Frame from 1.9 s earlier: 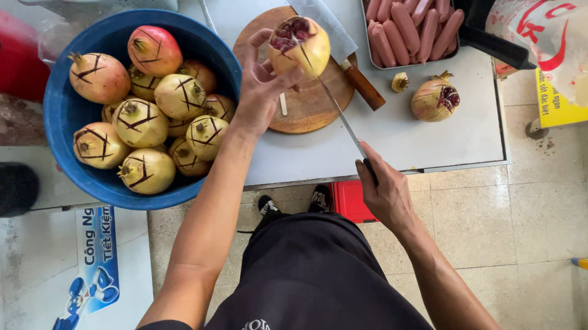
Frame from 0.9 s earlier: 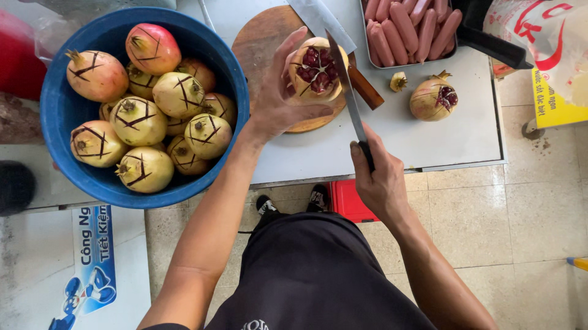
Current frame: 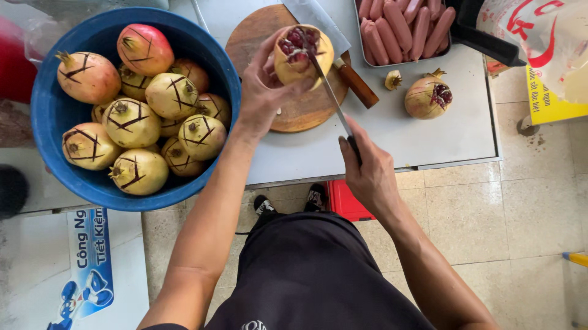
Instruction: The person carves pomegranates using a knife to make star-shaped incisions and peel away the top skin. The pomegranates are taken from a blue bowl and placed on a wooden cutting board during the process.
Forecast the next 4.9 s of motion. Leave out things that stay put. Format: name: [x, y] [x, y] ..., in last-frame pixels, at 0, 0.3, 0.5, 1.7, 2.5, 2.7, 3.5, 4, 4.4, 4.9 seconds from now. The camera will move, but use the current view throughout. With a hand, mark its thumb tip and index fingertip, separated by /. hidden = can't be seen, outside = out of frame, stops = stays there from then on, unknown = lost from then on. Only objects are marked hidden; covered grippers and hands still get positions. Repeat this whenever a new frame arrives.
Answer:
long black-handled knife: [334, 103] [350, 121] [348, 109] [337, 92] [349, 111] [341, 99] [331, 80] [347, 125] [399, 103] [512, 135]
yellow-orange pomegranate: [303, 57] [287, 42] [284, 49] [321, 77] [281, 45] [298, 60] [315, 72] [287, 42] [326, 81] [447, 157]
left hand: [315, 86]/[293, 33] [281, 64]/[276, 23] [303, 74]/[279, 21] [326, 112]/[312, 44] [294, 75]/[281, 23] [316, 97]/[292, 29] [323, 108]/[308, 41] [285, 73]/[269, 14] [338, 115]/[327, 50] [440, 180]/[458, 132]
right hand: [343, 143]/[346, 116] [355, 159]/[359, 134] [352, 152]/[358, 127] [344, 138]/[347, 110] [353, 155]/[356, 129] [347, 145]/[350, 119] [342, 130]/[344, 103] [355, 160]/[356, 136] [388, 145]/[391, 127] [482, 170]/[489, 158]

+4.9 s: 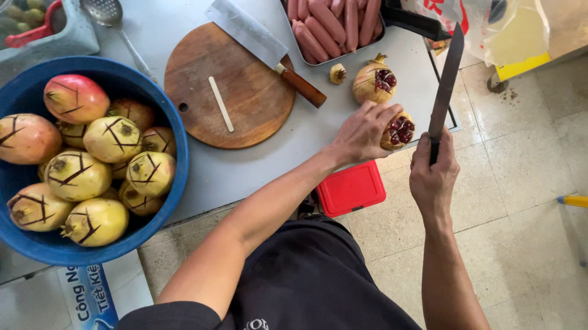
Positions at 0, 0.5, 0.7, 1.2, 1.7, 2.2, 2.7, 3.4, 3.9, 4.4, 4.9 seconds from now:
long black-handled knife: [443, 96] [415, 76] [326, 77] [207, 106] [246, 121] [277, 114] [289, 110] [281, 116] [331, 112] [312, 104] [280, 92]
yellow-orange pomegranate: [396, 130] [397, 106] stops
yellow-green pomegranate: [112, 139] [112, 139] [112, 139] [95, 137] [147, 85] [209, 78] [223, 82] [244, 82] [285, 96] [281, 99] [266, 86]
pomegranate crown piece: hidden hidden hidden hidden hidden hidden hidden [221, 56] [234, 103] stops
left hand: [396, 153]/[400, 103] [363, 118]/[356, 83] [233, 87]/[204, 67] [94, 162]/[64, 113] [165, 115]/[106, 64] [224, 108]/[190, 54] [235, 111]/[205, 57] [263, 97]/[220, 60] [299, 116]/[273, 71] [294, 131]/[268, 73] [278, 119]/[246, 55]
right hand: [425, 136]/[429, 123] [399, 124]/[401, 113] [326, 126]/[325, 113] [231, 145]/[226, 121] [264, 140]/[252, 113] [307, 140]/[299, 115] [319, 137]/[311, 114] [296, 144]/[294, 119] [346, 144]/[341, 130] [319, 147]/[319, 123] [301, 138]/[300, 113]

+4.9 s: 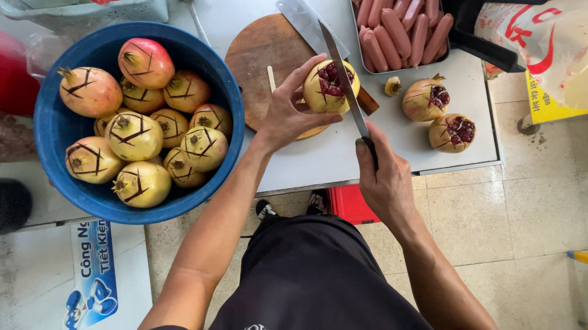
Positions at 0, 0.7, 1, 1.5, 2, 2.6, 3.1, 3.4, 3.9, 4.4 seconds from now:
long black-handled knife: [350, 96] [347, 122] [345, 123] [361, 117] [336, 96] [330, 85] [342, 125] [342, 99] [326, 91] [322, 82]
yellow-green pomegranate: [331, 88] [307, 62] [300, 55] [288, 56] [315, 80] [319, 86] [268, 41] [294, 66] [309, 77] [308, 78]
left hand: [341, 122]/[324, 56] [318, 94]/[296, 34] [312, 84]/[289, 24] [296, 80]/[283, 33] [325, 115]/[309, 45] [329, 119]/[311, 54] [262, 57]/[250, 20] [315, 99]/[288, 37] [318, 113]/[299, 46] [321, 114]/[300, 49]
right hand: [360, 144]/[365, 120] [356, 163]/[361, 139] [359, 169]/[362, 144] [369, 163]/[373, 139] [349, 147]/[352, 121] [342, 137]/[347, 111] [353, 165]/[358, 142] [352, 149]/[357, 124] [341, 143]/[344, 116] [337, 137]/[340, 109]

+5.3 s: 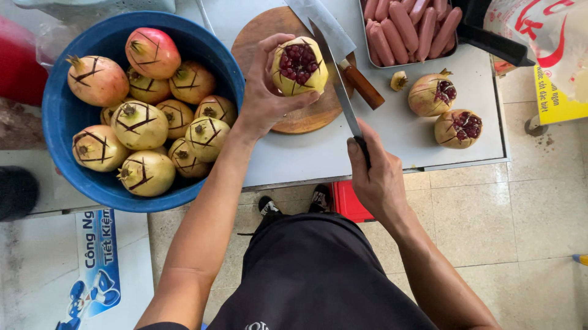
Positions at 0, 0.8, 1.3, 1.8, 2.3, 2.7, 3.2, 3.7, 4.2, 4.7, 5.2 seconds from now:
long black-handled knife: [342, 94] [333, 98] [328, 80] [342, 122] [334, 90] [331, 93] [335, 118] [346, 111] [333, 87] [336, 82] [341, 132]
yellow-green pomegranate: [300, 68] [310, 72] [317, 79] [276, 42] [309, 71] [312, 72] [297, 58] [276, 46] [309, 70] [318, 81] [280, 42]
left hand: [321, 99]/[295, 40] [321, 105]/[303, 38] [325, 110]/[309, 44] [263, 55]/[265, 22] [319, 107]/[305, 39] [320, 108]/[306, 39] [306, 92]/[286, 24] [286, 69]/[276, 27] [318, 107]/[303, 37] [324, 115]/[315, 49] [280, 67]/[272, 21]
right hand: [352, 143]/[357, 118] [345, 146]/[349, 120] [341, 133]/[346, 107] [354, 162]/[357, 138] [346, 140]/[350, 114] [343, 140]/[347, 115] [345, 155]/[349, 131] [355, 154]/[358, 130] [347, 138]/[349, 113] [346, 131]/[350, 105] [352, 166]/[354, 143]

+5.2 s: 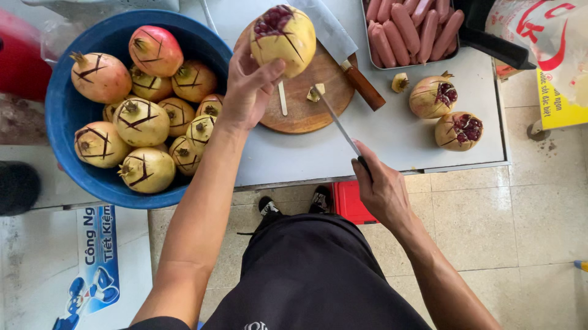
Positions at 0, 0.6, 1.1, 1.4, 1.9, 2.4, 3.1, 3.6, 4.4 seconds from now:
long black-handled knife: [344, 131] [413, 102] [501, 118] [456, 96] [320, 82] [311, 86] [332, 87] [353, 125] [350, 112]
yellow-green pomegranate: [283, 41] [344, 84] [430, 142] [413, 134] stops
red pomegranate: [155, 51] [155, 51] [155, 51] [155, 51] [128, 41] [129, 13] [248, 55] [270, 56] [278, 59]
left hand: [283, 65]/[275, 20] [352, 114]/[345, 56] [426, 165]/[434, 119] [409, 150]/[412, 105] [158, 50]/[95, 27] [160, 30]/outside [205, 31]/[250, 27] [235, 23]/[285, 38] [255, 26]/[283, 42]
right hand: [355, 165]/[356, 142] [405, 145]/[409, 129] [478, 160]/[483, 150] [441, 140]/[441, 130] [325, 128]/[326, 112] [319, 129]/[322, 110] [343, 132]/[344, 109] [358, 144]/[353, 118] [372, 142]/[370, 127]

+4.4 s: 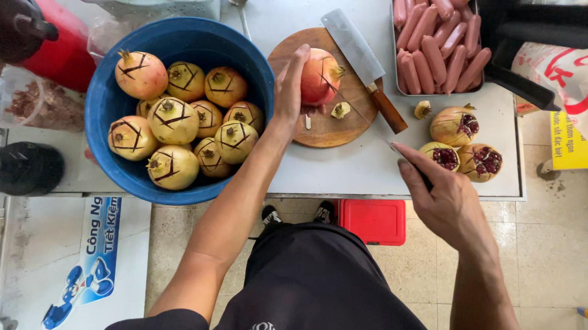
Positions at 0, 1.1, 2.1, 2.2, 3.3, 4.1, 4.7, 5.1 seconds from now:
long black-handled knife: [381, 133] [389, 144] [380, 154] [380, 146] [357, 129] [372, 127] [375, 131] [382, 141]
left hand: [303, 47]/[323, 62] [324, 54]/[332, 54] [293, 57]/[318, 63] [295, 55]/[318, 61] [292, 66]/[298, 61] [296, 56]/[319, 63] [307, 58]/[320, 58] [304, 61]/[316, 54]
right hand: [402, 164]/[399, 149] [412, 172]/[408, 155] [384, 173]/[383, 152] [391, 170]/[390, 150] [368, 168]/[371, 148] [395, 158]/[390, 143] [396, 160]/[392, 142] [393, 163]/[389, 145]

